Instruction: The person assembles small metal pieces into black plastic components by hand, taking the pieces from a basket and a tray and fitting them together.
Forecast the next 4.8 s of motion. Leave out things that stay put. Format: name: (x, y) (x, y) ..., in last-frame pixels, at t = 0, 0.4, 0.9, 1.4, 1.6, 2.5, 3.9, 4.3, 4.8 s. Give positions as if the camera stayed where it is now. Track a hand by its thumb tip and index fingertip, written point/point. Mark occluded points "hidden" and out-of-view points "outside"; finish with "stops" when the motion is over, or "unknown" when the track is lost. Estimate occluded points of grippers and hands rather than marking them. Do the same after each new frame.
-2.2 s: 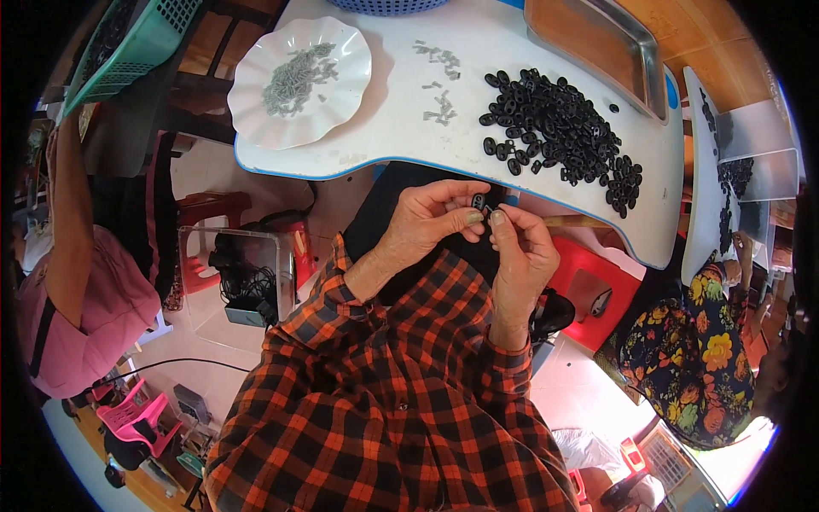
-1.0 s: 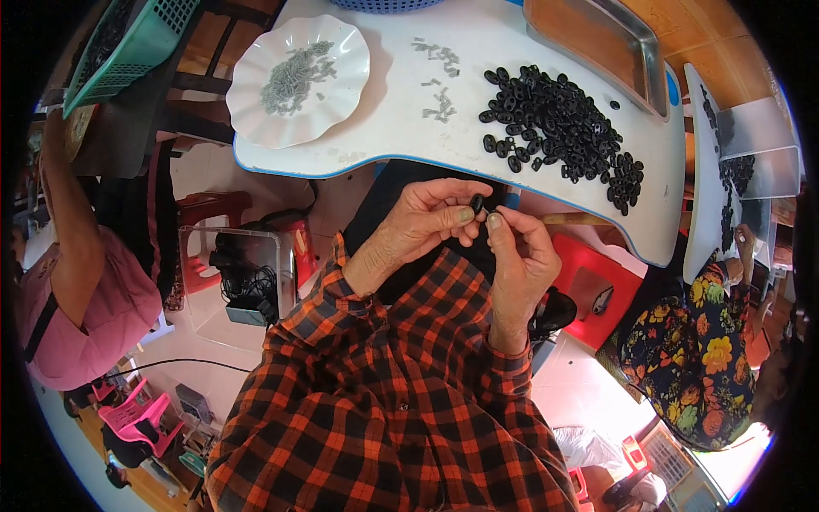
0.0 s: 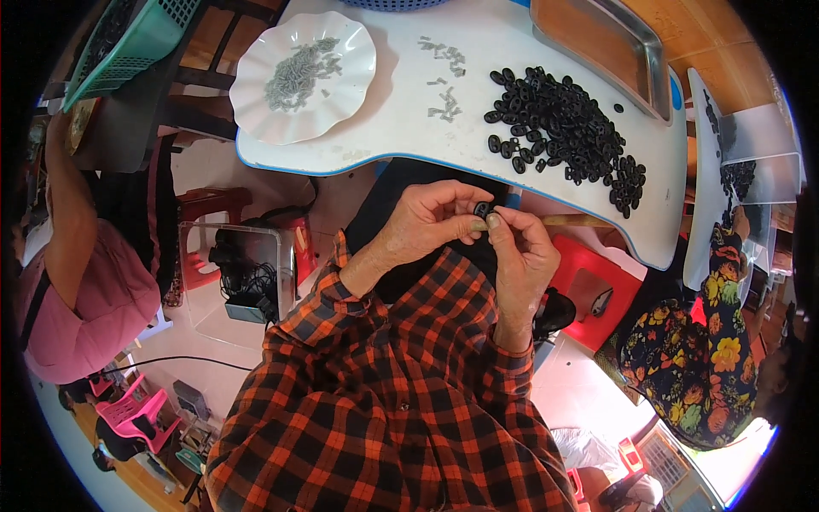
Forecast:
black oval plastic shell: (482, 209) (482, 210) (484, 213) (486, 211) (486, 211) (485, 214) (482, 232) stops
black plastic piece with metal pin: (489, 214) (486, 213) (488, 216) (490, 213) (490, 213) (489, 216) (485, 233) stops
left hand: (476, 222)/(487, 197) (478, 226)/(489, 201) (478, 227)/(490, 204) (484, 226)/(489, 203) (483, 227)/(489, 202) (482, 227)/(489, 204) (476, 238)/(490, 220) (476, 243)/(490, 226) (482, 243)/(494, 219)
right hand: (496, 218)/(499, 211) (494, 221)/(496, 214) (497, 221)/(498, 215) (498, 224)/(501, 213) (498, 221)/(500, 209) (496, 223)/(499, 211) (494, 234)/(493, 235) (489, 233)/(491, 236) (497, 230)/(495, 226)

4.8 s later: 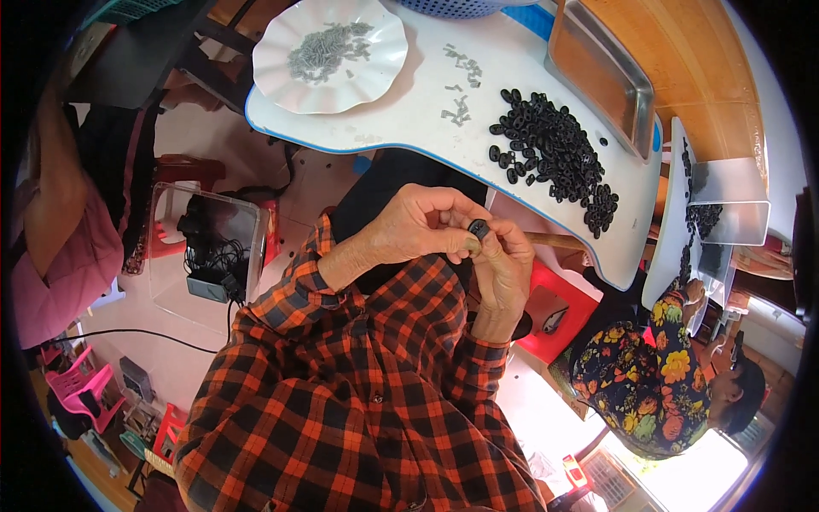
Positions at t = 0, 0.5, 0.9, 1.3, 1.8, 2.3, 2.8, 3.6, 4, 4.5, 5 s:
black oval plastic shell: (479, 229) (474, 217) (463, 199) (430, 61) hidden hidden hidden hidden hidden hidden hidden
black plastic piece with metal pin: (480, 230) (474, 217) (463, 199) (430, 61) hidden hidden hidden hidden hidden hidden hidden
small grey metal piece: hidden hidden hidden hidden hidden hidden (450, 129) (456, 165) (463, 199) stops
left hand: (475, 241)/(488, 221) (471, 229)/(479, 211) (468, 209)/(470, 200) (454, 67)/(452, 61) (446, 36)/(438, 25) (426, 119)/(431, 111) (440, 138)/(446, 130) (452, 159)/(456, 165) (459, 197)/(461, 204) (460, 203)/(471, 198) (459, 198)/(464, 198)
right hand: (488, 232)/(485, 228) (392, 224)/(403, 204) (364, 245)/(366, 225) (374, 237)/(376, 221) (374, 242)/(379, 231) (372, 238)/(382, 228) (373, 238)/(387, 226) (431, 215)/(435, 209) (471, 204)/(473, 197) (479, 206)/(468, 211) (481, 196)/(469, 205)

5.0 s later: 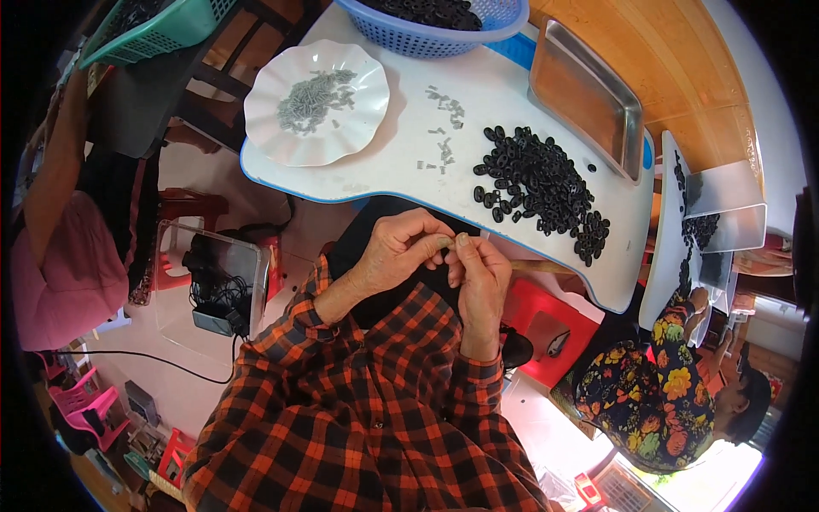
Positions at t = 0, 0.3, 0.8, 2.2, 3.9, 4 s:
small grey metal piece: (453, 241) (442, 227) (436, 218) stops
black oval plastic shell: (496, 215) (496, 215) (496, 215) (496, 215) (470, 194) (469, 194)
left hand: (445, 239)/(450, 238) (437, 229)/(440, 231) (430, 217)/(437, 225) stops
right hand: (466, 236)/(455, 245) (486, 203)/(491, 198) (484, 214)/(488, 207) (499, 197)/(504, 194) (485, 205)/(488, 197) (484, 203)/(487, 194)

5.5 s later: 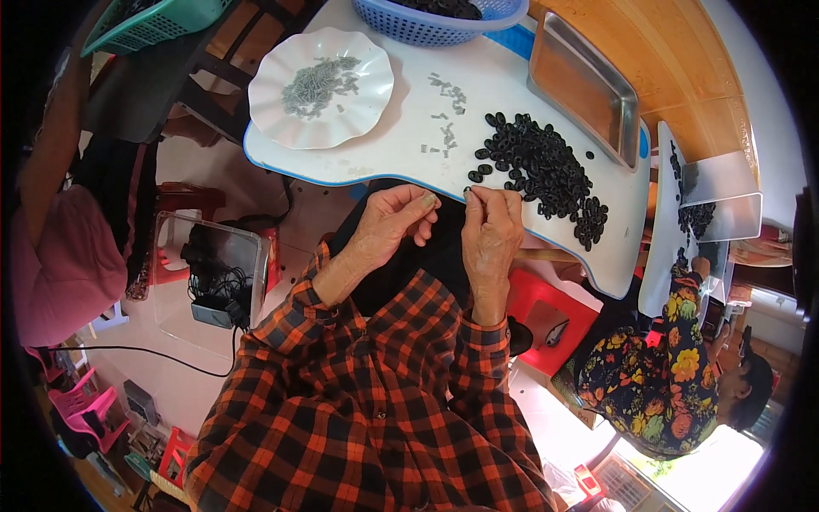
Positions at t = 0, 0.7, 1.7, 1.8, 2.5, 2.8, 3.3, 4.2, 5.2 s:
small grey metal piece: (435, 197) hidden (447, 206) (447, 205) (448, 207) (448, 209) (450, 213) stops
black oval plastic piece: (468, 192) (466, 197) (451, 217) (452, 217) (456, 221) stops
right hand: (476, 197)/(480, 192) (468, 206)/(472, 197) (458, 222)/(456, 212) (460, 221)/(459, 213) (459, 228)/(466, 214) (460, 228)/(463, 216) (460, 228)/(463, 220) (464, 231)/(466, 224) (466, 232)/(466, 221)

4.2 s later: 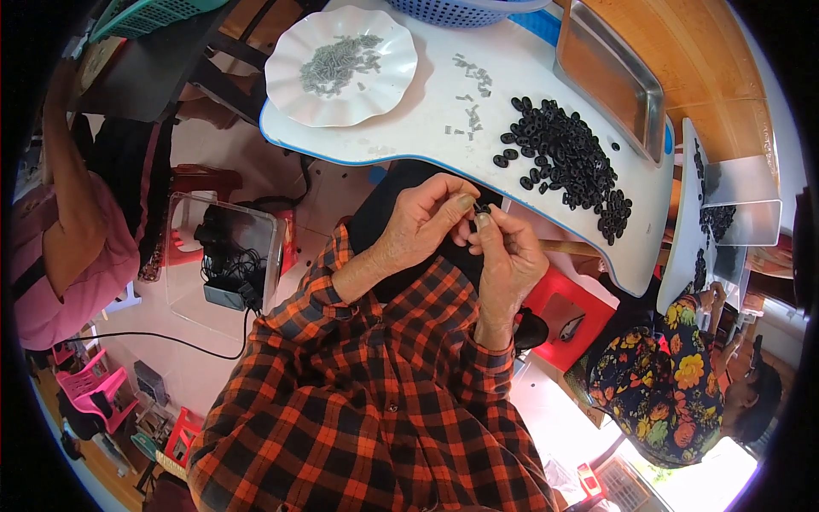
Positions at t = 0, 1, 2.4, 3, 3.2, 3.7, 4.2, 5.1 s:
small grey metal piece: (475, 201) (475, 205) (479, 209) (496, 214) (493, 213) (494, 215) (510, 220) (514, 231)
black oval plastic piece: (482, 210) (482, 211) (482, 211) (502, 216) (499, 215) (500, 217) (515, 221) (517, 234)
black oval plastic shell: (500, 161) (500, 161) (500, 161) (500, 161) (498, 159) (500, 167) (504, 212) (501, 223)
left hand: (465, 198)/(475, 197) (469, 203)/(472, 209) (473, 205)/(473, 212) (486, 184)/(485, 177) (498, 170)/(494, 156) (496, 173)/(494, 162) (497, 215)/(506, 199) (493, 234)/(508, 211)
right hand: (487, 218)/(490, 211) (488, 219)/(490, 208) (484, 217)/(485, 212) (502, 218)/(504, 212) (502, 220)/(503, 214) (501, 220)/(503, 215) (522, 227)/(522, 218) (525, 240)/(526, 232)

